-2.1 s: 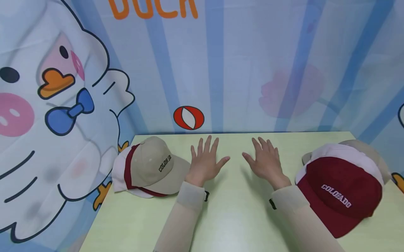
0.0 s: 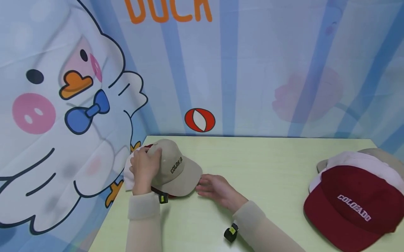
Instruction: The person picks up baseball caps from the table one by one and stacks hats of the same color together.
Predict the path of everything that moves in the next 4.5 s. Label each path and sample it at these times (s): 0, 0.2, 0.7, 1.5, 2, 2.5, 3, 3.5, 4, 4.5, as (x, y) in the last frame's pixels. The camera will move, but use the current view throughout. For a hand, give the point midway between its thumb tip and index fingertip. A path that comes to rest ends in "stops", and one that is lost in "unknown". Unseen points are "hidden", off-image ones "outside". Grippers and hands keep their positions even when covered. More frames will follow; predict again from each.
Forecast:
beige baseball cap: (173, 167) (173, 167) (181, 163) (213, 169) (223, 179) (230, 172) (226, 166) (224, 164) (223, 162) (221, 161)
left hand: (158, 147) (160, 144) (172, 137) (206, 141) (219, 148) (223, 144) (221, 138) (223, 139) (221, 136) (215, 134)
right hand: (200, 173) (200, 174) (205, 173) (232, 146) (236, 147) (245, 146) (241, 140) (237, 137) (233, 137) (230, 140)

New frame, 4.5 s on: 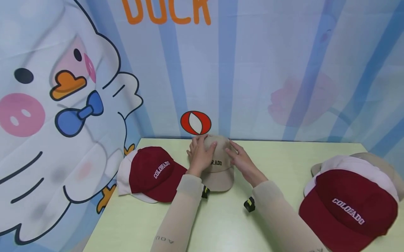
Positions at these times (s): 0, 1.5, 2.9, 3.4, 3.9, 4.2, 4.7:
dark red baseball cap: (348, 209) (348, 209) (348, 209) (349, 211) (346, 208) (341, 201) (318, 180)
left hand: (211, 137) (249, 154) (295, 194) (300, 197) (299, 196) (296, 189) (281, 174)
right hand: (226, 143) (260, 157) (376, 194) (369, 195) (371, 189) (365, 177) (335, 153)

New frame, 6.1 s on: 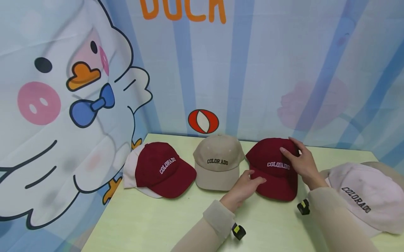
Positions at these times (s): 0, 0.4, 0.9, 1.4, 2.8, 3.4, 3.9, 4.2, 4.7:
dark red baseball cap: (275, 168) (273, 167) (272, 167) (271, 166) (293, 168) stops
left hand: (255, 170) (255, 170) (256, 170) (257, 166) (184, 145) (153, 148) (148, 152) (149, 151) (151, 148)
right hand: (279, 140) (278, 139) (277, 139) (272, 142) (203, 173) (197, 178) stops

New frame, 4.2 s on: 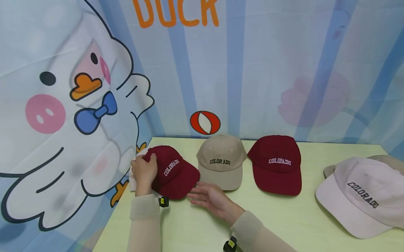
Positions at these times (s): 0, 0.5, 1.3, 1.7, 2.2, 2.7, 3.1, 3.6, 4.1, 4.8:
dark red baseball cap: (170, 172) (172, 171) (174, 164) (180, 161) (202, 169) (228, 182) (246, 187) (264, 188) (279, 177) (279, 172)
left hand: (153, 154) (154, 151) (156, 140) (163, 137) (190, 139) (222, 147) (239, 150) (250, 148) (254, 144) (258, 145)
right hand: (197, 180) (198, 180) (202, 179) (213, 171) (227, 153) (239, 145) (254, 152) (273, 151) (289, 144) (289, 142)

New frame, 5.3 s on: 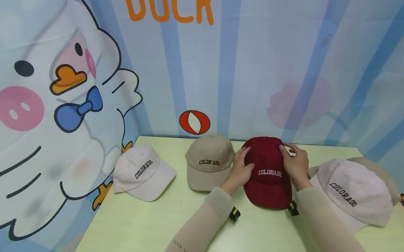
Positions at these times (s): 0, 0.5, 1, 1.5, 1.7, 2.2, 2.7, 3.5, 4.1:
left hand: (247, 152) (249, 154) (249, 155) (241, 157) (229, 155) (192, 150) (167, 151) (127, 158) (126, 158)
right hand: (276, 143) (279, 146) (277, 149) (274, 151) (263, 152) (226, 164) (195, 174) (173, 182) (172, 184)

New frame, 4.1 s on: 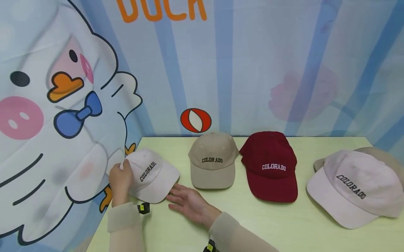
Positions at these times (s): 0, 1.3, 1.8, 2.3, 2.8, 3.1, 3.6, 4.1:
pale pink baseball cap: (150, 174) (162, 171) (187, 181) (217, 195) (234, 210) (239, 218) stops
left hand: (129, 160) (150, 144) (181, 150) (212, 160) (223, 173) (227, 181) (227, 183) (230, 172)
right hand: (175, 183) (194, 172) (208, 155) (226, 159) (244, 172) (247, 180) (248, 183) (254, 177)

